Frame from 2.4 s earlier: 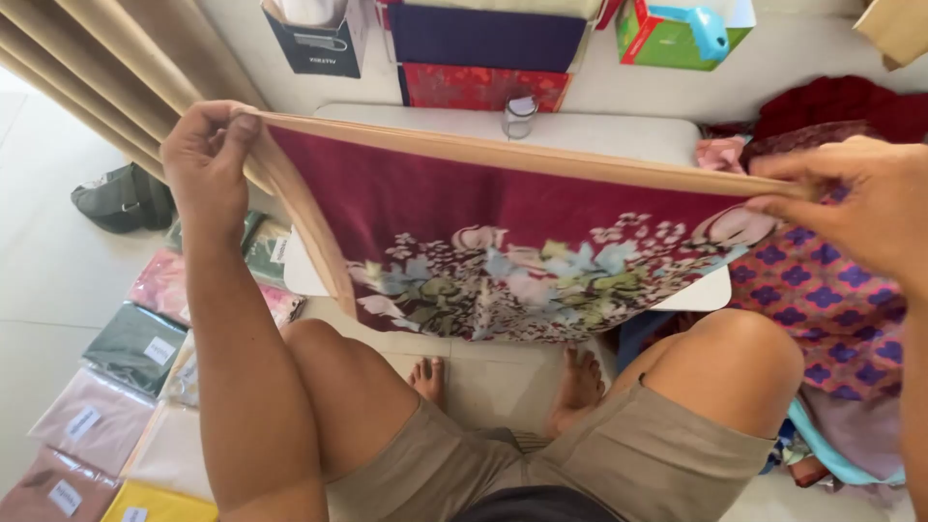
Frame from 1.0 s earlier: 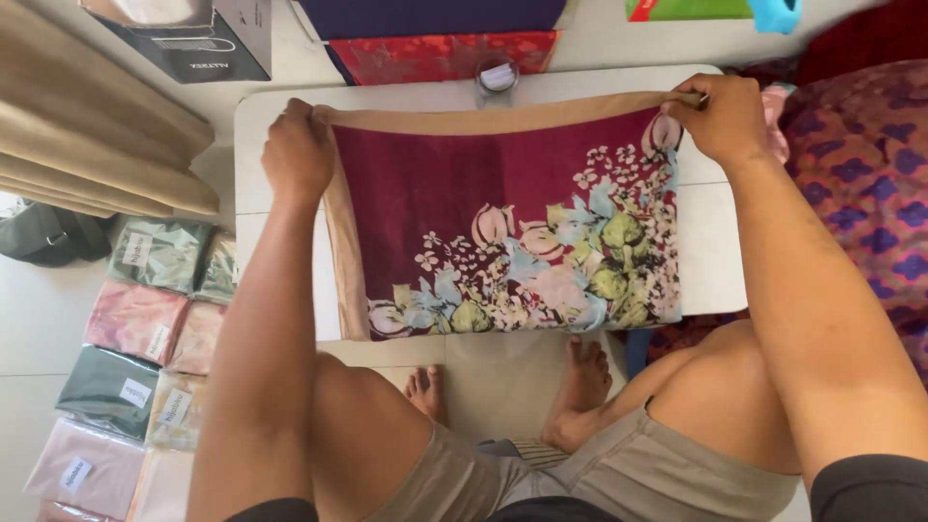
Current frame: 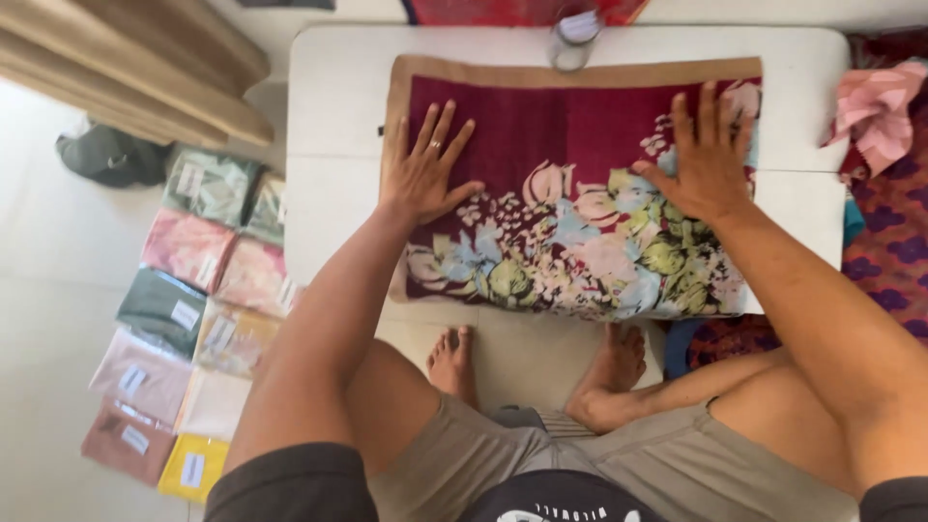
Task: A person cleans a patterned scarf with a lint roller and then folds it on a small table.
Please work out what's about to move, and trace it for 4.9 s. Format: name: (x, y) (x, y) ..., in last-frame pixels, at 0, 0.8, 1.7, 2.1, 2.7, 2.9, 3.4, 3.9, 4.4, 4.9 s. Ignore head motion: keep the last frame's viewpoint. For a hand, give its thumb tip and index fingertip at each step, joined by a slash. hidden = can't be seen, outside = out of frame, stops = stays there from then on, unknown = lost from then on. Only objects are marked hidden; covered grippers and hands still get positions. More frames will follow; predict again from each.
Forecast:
maroon floral scarf: (573, 191) (577, 222) (566, 230) (566, 230) (572, 210) (573, 213) (582, 196) (548, 197) stops
left hand: (485, 185)/(472, 119) (340, 273)/(301, 304) (416, 363)/(410, 352) (404, 319)/(397, 312) (420, 320)/(404, 305) (429, 335)/(418, 329) (405, 336)/(392, 320) (304, 290)/(253, 293) (442, 227)/(440, 181) (463, 212)/(476, 134)
right hand: (636, 162)/(678, 93) (600, 283)/(608, 208) (402, 298)/(386, 251) (402, 299)/(388, 250) (399, 299)/(387, 251) (399, 299)/(387, 252) (397, 303)/(386, 255) (399, 312)/(387, 250) outside outside

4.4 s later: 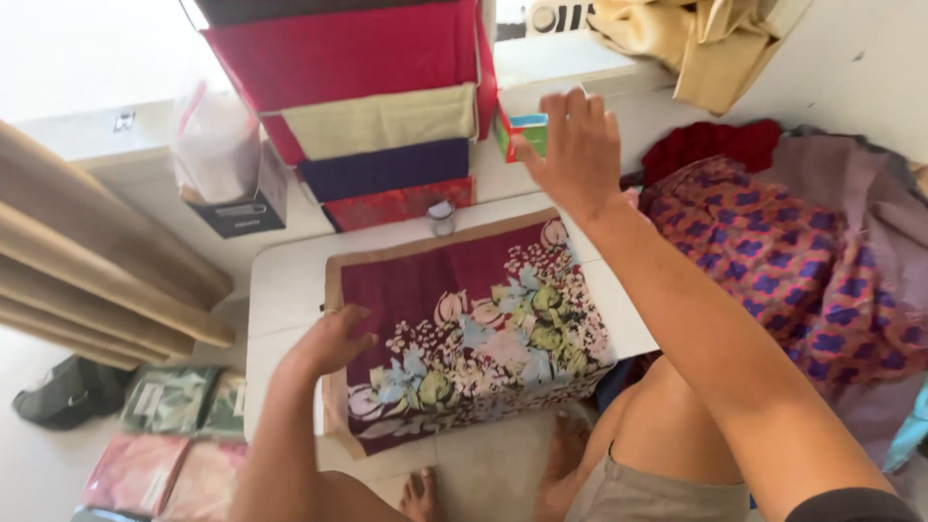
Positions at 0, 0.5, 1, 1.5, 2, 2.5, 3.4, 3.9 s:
blue lint roller: (534, 120) (558, 117) (569, 308) (540, 214) (584, 342) (563, 287) (508, 226) (523, 311)
left hand: (372, 338)/(367, 312) (390, 333)/(389, 281) (385, 344)/(382, 298) (377, 350)/(369, 290) (376, 349)/(366, 291) (378, 343)/(361, 284) (365, 360)/(359, 307) (369, 351)/(359, 308)
right hand: (513, 138)/(549, 114) (582, 152)/(585, 116) (582, 330)/(585, 310) (552, 229)/(552, 211) (600, 367)/(600, 347) (571, 314)/(575, 291) (514, 255)/(517, 233) (531, 347)/(537, 322)

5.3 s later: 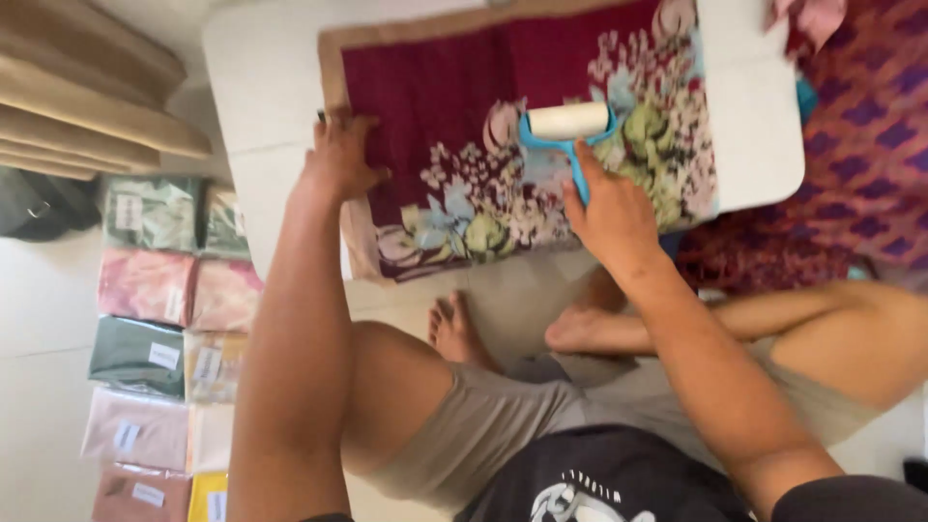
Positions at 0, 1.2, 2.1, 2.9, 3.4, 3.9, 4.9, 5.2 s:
blue lint roller: (568, 133) (507, 39) (473, 173) (456, 162) (453, 280) (396, 83) (427, 271) (370, 237)
left hand: (390, 177)/(373, 123) (388, 171)/(372, 127) (352, 161)/(364, 140) (357, 149)/(354, 138) (349, 157)/(363, 137) (334, 148)/(335, 121) (296, 191)/(313, 149) (274, 207)/(277, 159)
right hand: (568, 191)/(578, 148) (501, 76)/(513, 50) (474, 219)/(480, 180) (455, 218)/(464, 172) (464, 336)/(461, 292) (390, 131)/(403, 96) (444, 318)/(436, 271) (404, 268)/(384, 244)

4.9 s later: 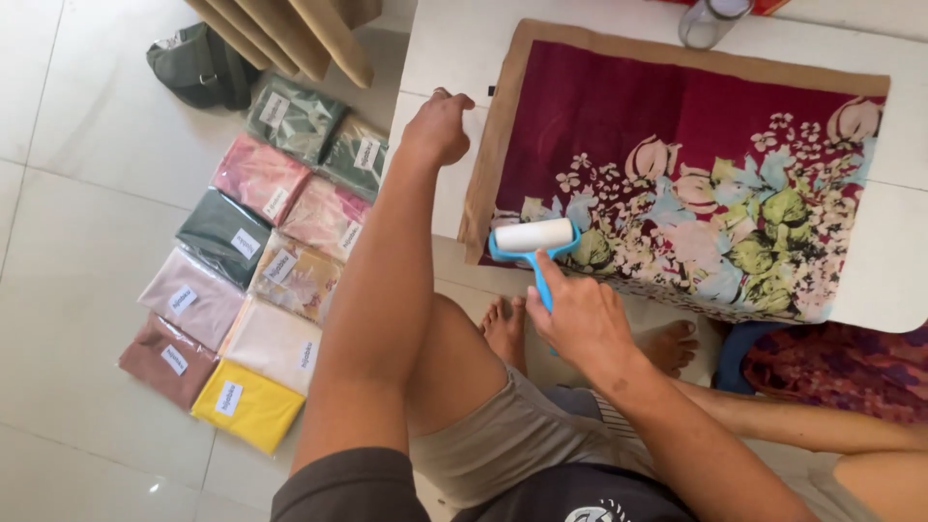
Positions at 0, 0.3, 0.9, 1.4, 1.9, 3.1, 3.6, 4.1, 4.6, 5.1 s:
blue lint roller: (535, 246) (502, 195) (580, 160) (492, 134) (538, 119) (542, 48) (589, 65) (814, 101) (919, 122) (853, 171)
left hand: (443, 134)/(470, 105) (414, 141)/(432, 102) (447, 143)/(465, 91) (438, 129)/(443, 80) (432, 129)/(446, 83) (475, 109)/(471, 72) (520, 125)/(524, 65) (537, 135)/(532, 92) (534, 133)/(543, 91) (547, 140)/(541, 99)
right hand: (534, 294)/(542, 250) (522, 234)/(508, 207) (629, 179)/(602, 160) (530, 152)/(505, 138) (575, 118)/(554, 115) (574, 58)/(553, 39) (632, 85)/(610, 68) (866, 112)/(851, 95) outside (848, 210)/(858, 182)

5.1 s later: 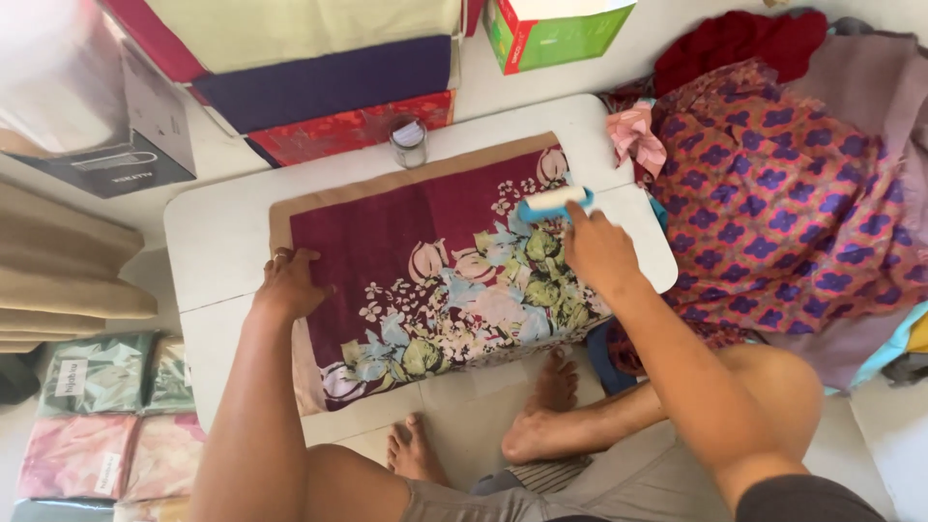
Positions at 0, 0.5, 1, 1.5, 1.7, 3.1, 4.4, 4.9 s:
blue lint roller: (557, 206) (547, 175) (600, 322) (517, 221) (505, 174) (477, 232) (443, 279) (418, 196)
right hand: (570, 233)/(566, 210) (561, 205)/(558, 177) (615, 351)/(609, 321) (526, 244)/(529, 223) (504, 192)/(517, 171) (479, 268)/(482, 239) (450, 308)/(450, 282) (423, 225)/(428, 198)

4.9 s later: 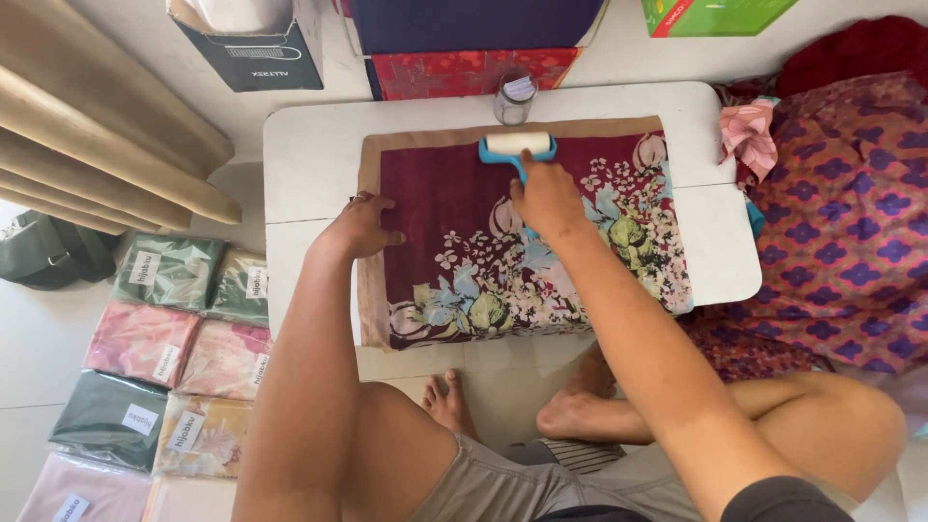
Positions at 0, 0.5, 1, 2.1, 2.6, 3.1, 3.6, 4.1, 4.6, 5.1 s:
blue lint roller: (518, 151) (538, 291) (489, 261) (476, 324) (434, 172) (432, 240) (415, 306) (385, 144) (395, 325) outside
left hand: (402, 241)/(391, 206) (402, 244)/(393, 209) (389, 239)/(384, 204) (365, 235)/(372, 209) (328, 240)/(351, 211) (315, 246)/(339, 216) (331, 244)/(335, 218) (330, 237)/(332, 210) (321, 231)/(317, 202) (381, 240)/(375, 209)
right hand: (517, 181)/(526, 155) (543, 334)/(545, 300) (492, 300)/(495, 270) (483, 366)/(481, 333) (427, 191)/(435, 192) (424, 259)/(437, 247) (411, 345)/(420, 314) (375, 175)/(392, 158) (380, 360)/(394, 332) (794, 40)/outside

